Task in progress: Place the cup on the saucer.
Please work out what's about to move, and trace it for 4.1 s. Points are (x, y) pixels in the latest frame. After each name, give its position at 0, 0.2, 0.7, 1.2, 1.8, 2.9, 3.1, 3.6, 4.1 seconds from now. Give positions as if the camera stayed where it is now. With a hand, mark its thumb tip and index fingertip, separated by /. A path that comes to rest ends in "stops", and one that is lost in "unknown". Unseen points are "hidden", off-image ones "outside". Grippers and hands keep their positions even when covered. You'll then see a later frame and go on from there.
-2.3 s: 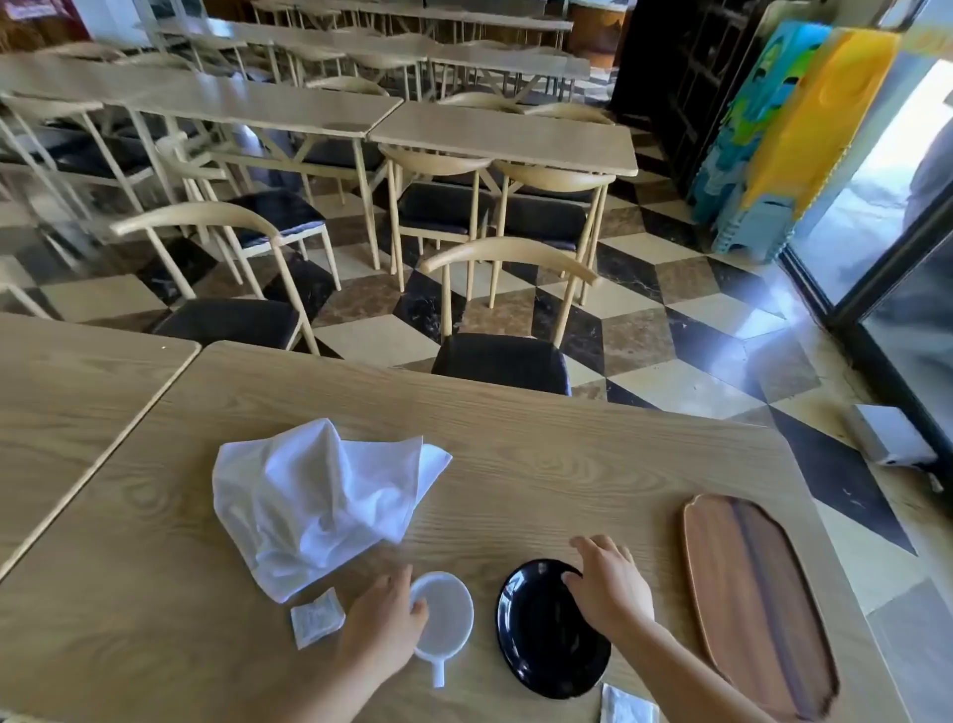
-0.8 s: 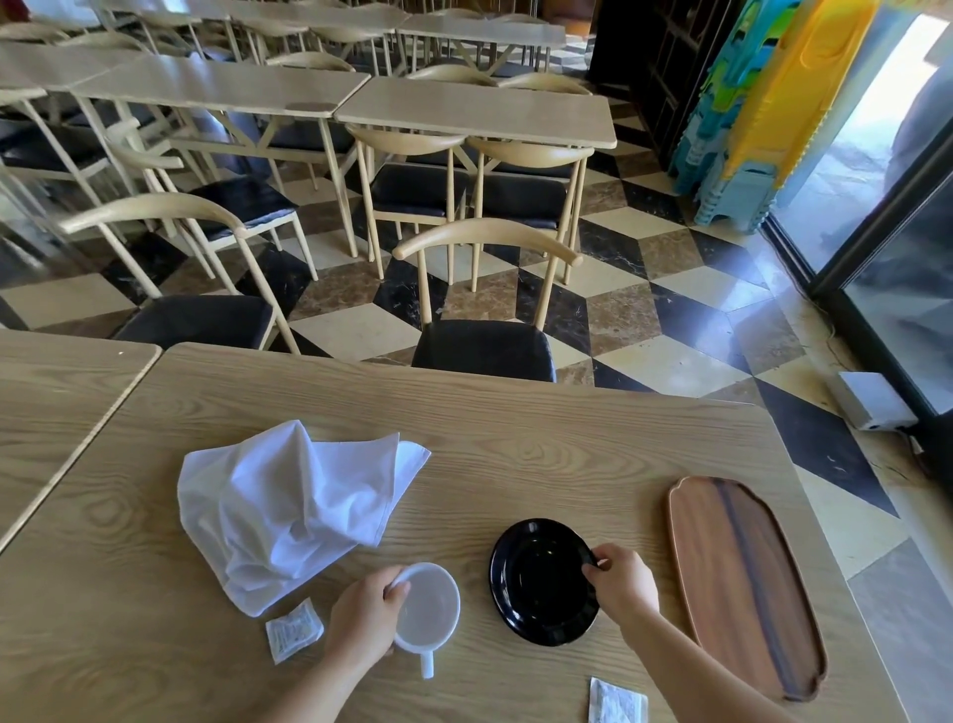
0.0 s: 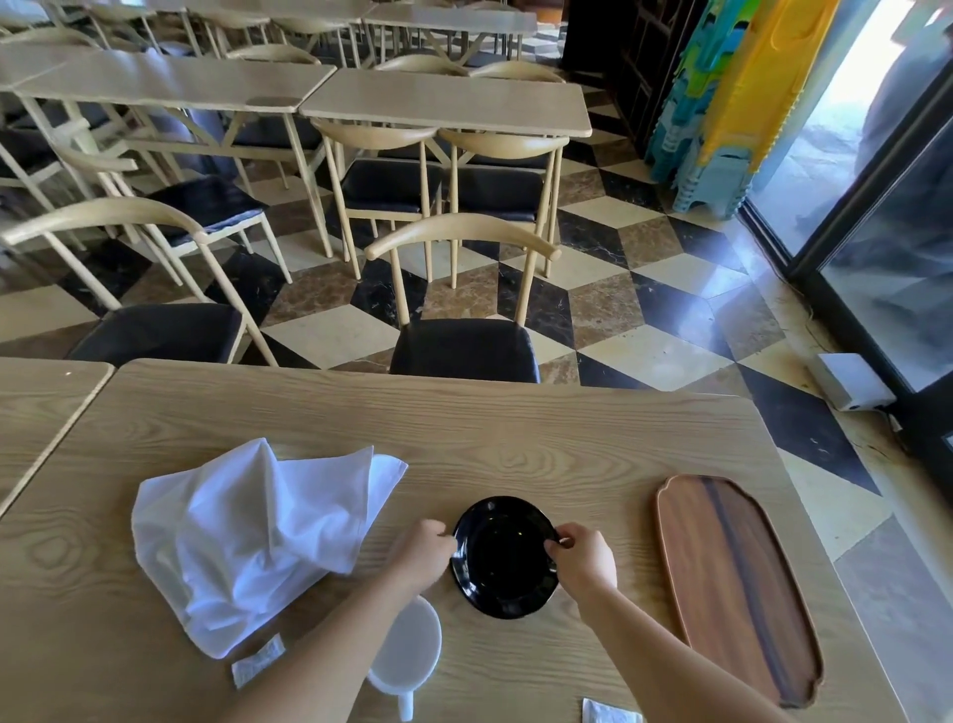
black saucer: (505, 556) (506, 542) (509, 497) stops
white cup: (402, 645) (402, 645) (402, 645) (402, 645) (402, 645) (408, 621) (411, 614) (466, 519) (510, 475)
left hand: (446, 551)/(448, 548) (452, 542)/(445, 532) (465, 506)/(456, 496) (431, 505)/(433, 476) (381, 597)/(384, 560) (380, 572)/(388, 540) stops
right hand: (548, 544)/(546, 541) (553, 534)/(544, 530) (560, 494)/(542, 495) (560, 500)/(569, 488) (418, 627)/(429, 609) (409, 668)/(424, 691) (420, 656)/(438, 684) (474, 561)/(477, 578) (512, 501)/(510, 512)

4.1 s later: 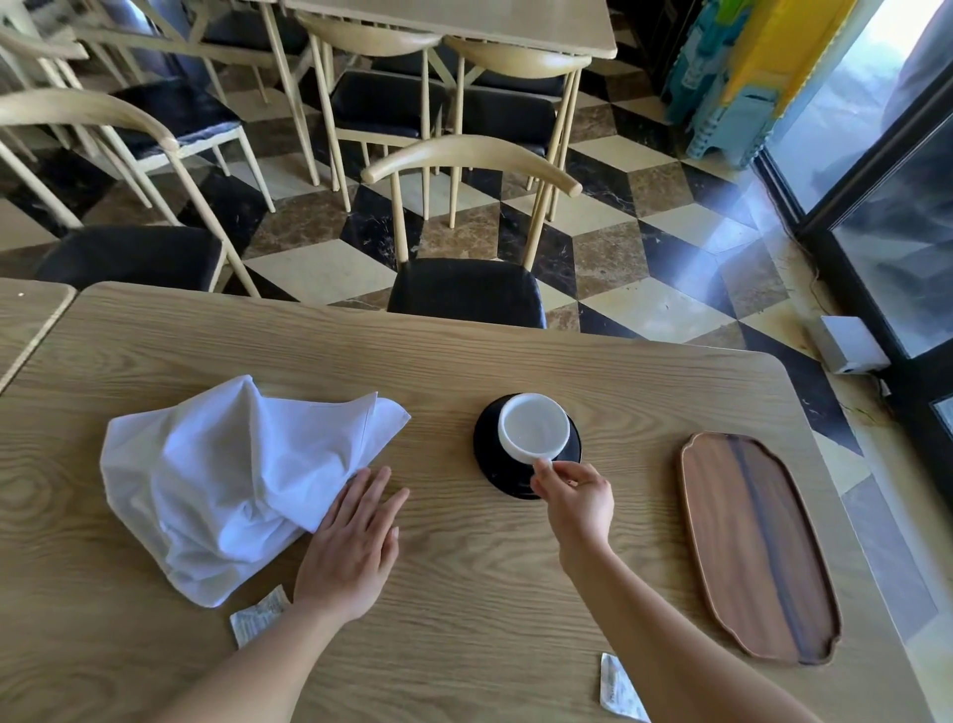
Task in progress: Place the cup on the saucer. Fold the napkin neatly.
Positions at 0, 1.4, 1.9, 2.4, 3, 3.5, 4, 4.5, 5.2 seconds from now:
white cloth napkin: (238, 480) (238, 480) (238, 480) (254, 476) (269, 457) (268, 418) (307, 441) (297, 449) (299, 460)
left hand: (388, 528)/(397, 490) (389, 527)/(398, 492) (370, 540)/(398, 514) (189, 497)/(160, 478) (169, 455)/(135, 481) (102, 424)/(95, 429) (152, 394)/(143, 389) (142, 552)/(148, 539) (158, 557)/(158, 531)
right hand: (536, 457)/(534, 467) (534, 471)/(539, 491) (467, 462)/(471, 462) (340, 458)/(348, 474) (365, 388)/(367, 391) (391, 321)/(383, 322) (408, 336)/(409, 346) (433, 477)/(439, 467) (452, 531)/(460, 491)

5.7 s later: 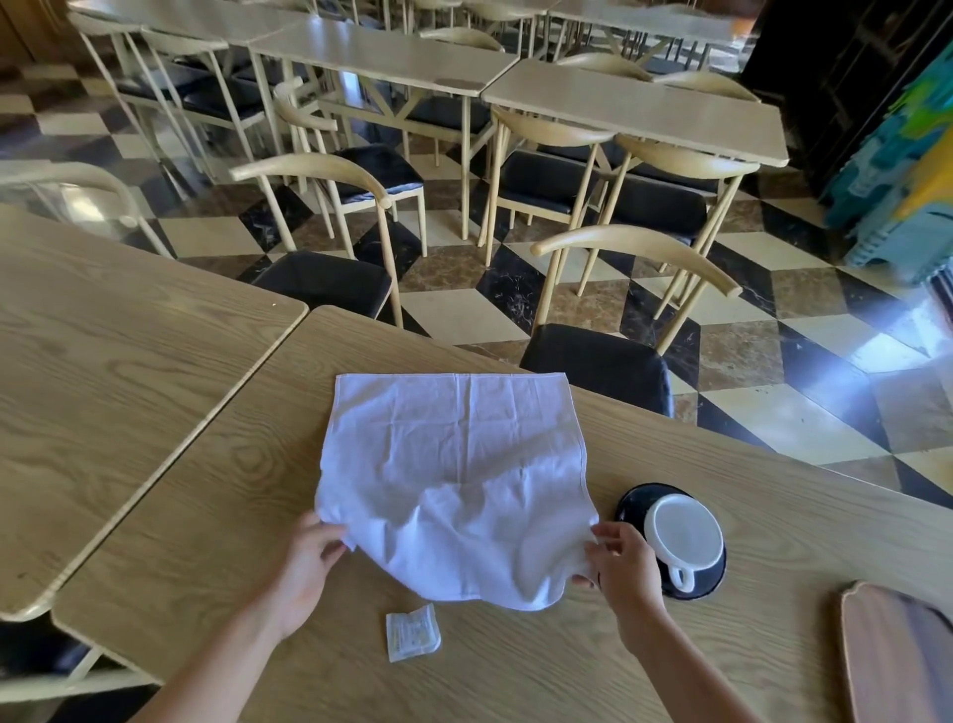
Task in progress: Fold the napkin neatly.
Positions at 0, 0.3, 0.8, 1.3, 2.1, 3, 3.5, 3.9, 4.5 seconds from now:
white cloth napkin: (459, 484) (455, 488) (455, 505) (453, 525) (448, 525) (442, 490) (444, 482) stops
left hand: (347, 528)/(356, 508) (328, 519)/(322, 530) (295, 588)/(302, 563) (269, 645)/(289, 602) (269, 603)/(268, 602) (299, 460)/(297, 467) (317, 444)/(314, 455) (318, 438)/(312, 454) (333, 470)/(321, 448)
right hand: (592, 548)/(591, 533) (596, 533)/(598, 513) (600, 572)/(589, 557) (630, 620)/(606, 597) (628, 571)/(627, 579) (584, 432)/(584, 443) (571, 417)/(571, 425) (564, 414)/(565, 423) (544, 440)/(554, 423)

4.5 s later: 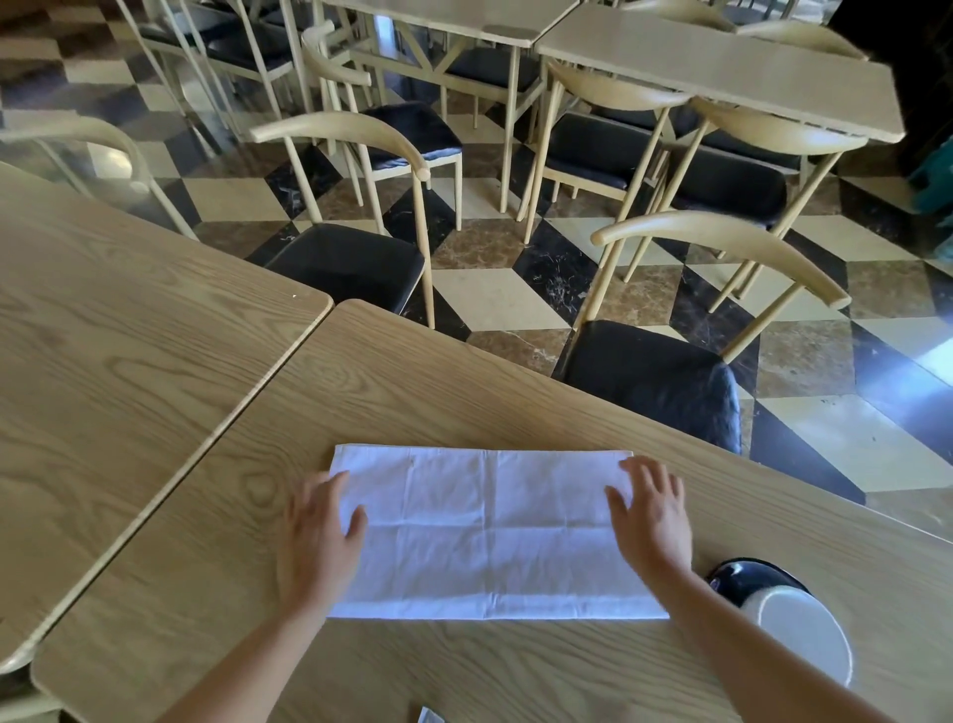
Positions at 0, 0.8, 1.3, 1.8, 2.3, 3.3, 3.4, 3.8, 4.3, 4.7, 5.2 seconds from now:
white cloth napkin: (490, 531) (490, 531) (485, 533) (486, 537) (538, 541) (568, 536) (568, 535) (566, 537) (570, 532) (566, 534) (567, 541)
left hand: (356, 512)/(343, 483) (361, 604)/(309, 591) (327, 599)/(306, 612) (325, 572)/(316, 570) (515, 570)/(519, 569) (655, 607)/(656, 611) (660, 618)/(659, 617) (659, 652)/(653, 640) (552, 624)/(571, 607) (503, 586)/(471, 562) (508, 592)/(488, 595)
right hand: (611, 491)/(623, 469) (588, 605)/(613, 554) (629, 623)/(633, 591) (623, 601)/(620, 575) (507, 458)/(503, 480) (627, 482)/(635, 489) (629, 483)/(640, 491) (634, 486)/(640, 488) (649, 506)/(653, 489) (665, 577)/(659, 564) (670, 611)/(661, 586)

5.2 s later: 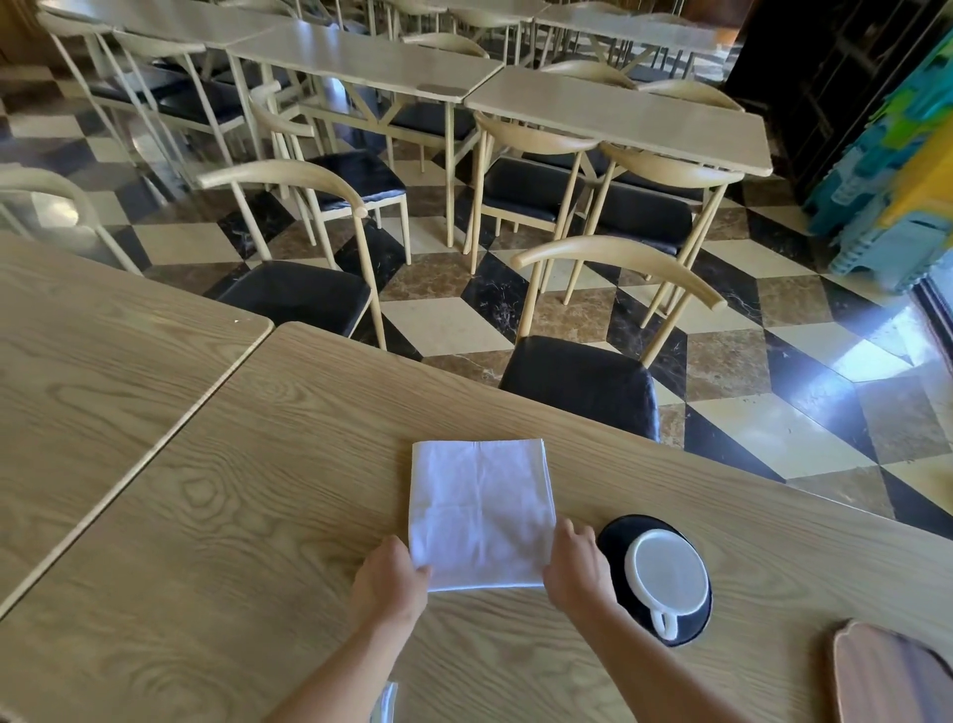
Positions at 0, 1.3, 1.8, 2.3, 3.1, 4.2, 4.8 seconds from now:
left hand: (426, 560)/(409, 565) (392, 570)/(398, 560) (402, 489)/(404, 489) (402, 479)/(403, 487) (436, 520)/(430, 475) (421, 547)/(388, 520) (406, 525)/(391, 535)
right hand: (566, 562)/(560, 544) (548, 568)/(544, 558) (535, 484)/(539, 483) (531, 475)/(537, 482) (500, 496)/(508, 459) (482, 560)/(512, 504) (495, 548)/(521, 495)

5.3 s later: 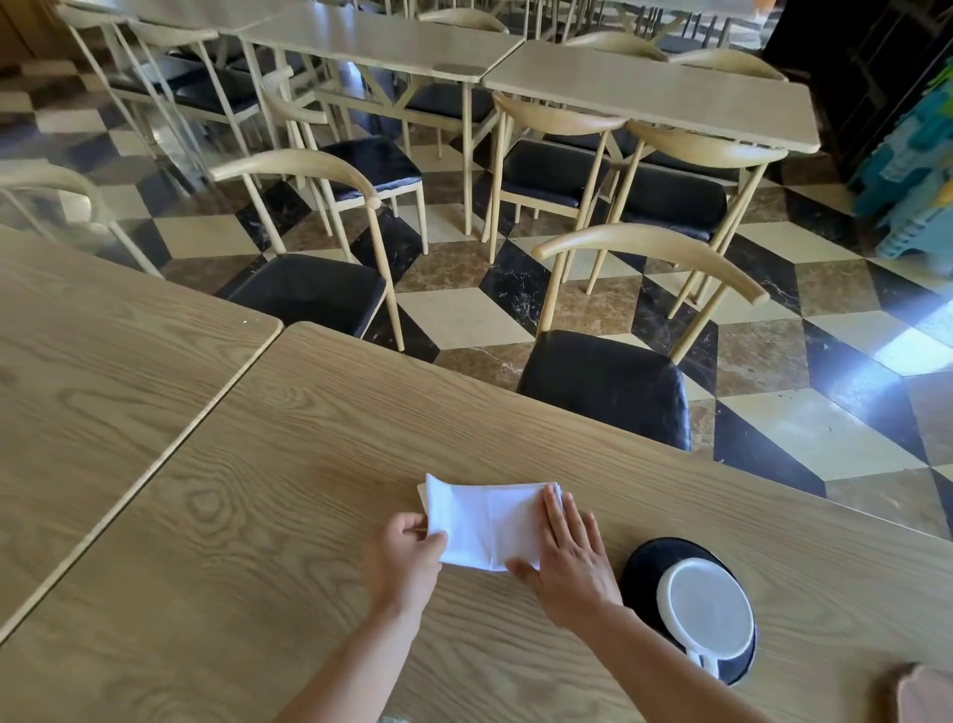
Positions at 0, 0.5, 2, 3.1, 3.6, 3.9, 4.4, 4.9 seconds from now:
white cloth napkin: (490, 525) (518, 523) (538, 526) (536, 535) (537, 575) (531, 555) (617, 564) (833, 684)
left hand: (441, 541)/(436, 527) (481, 533)/(488, 513) (562, 639)/(561, 574) (541, 587)/(533, 544) (517, 588)/(502, 542) (521, 578)/(496, 550) (603, 607)/(588, 558) (818, 721)/(813, 669)
right hand: (515, 554)/(549, 492) (497, 531)/(485, 528) (578, 506)/(579, 486) (567, 509)/(566, 496) (562, 554)/(565, 547) (562, 558)/(570, 547) (654, 586)/(644, 575) outside

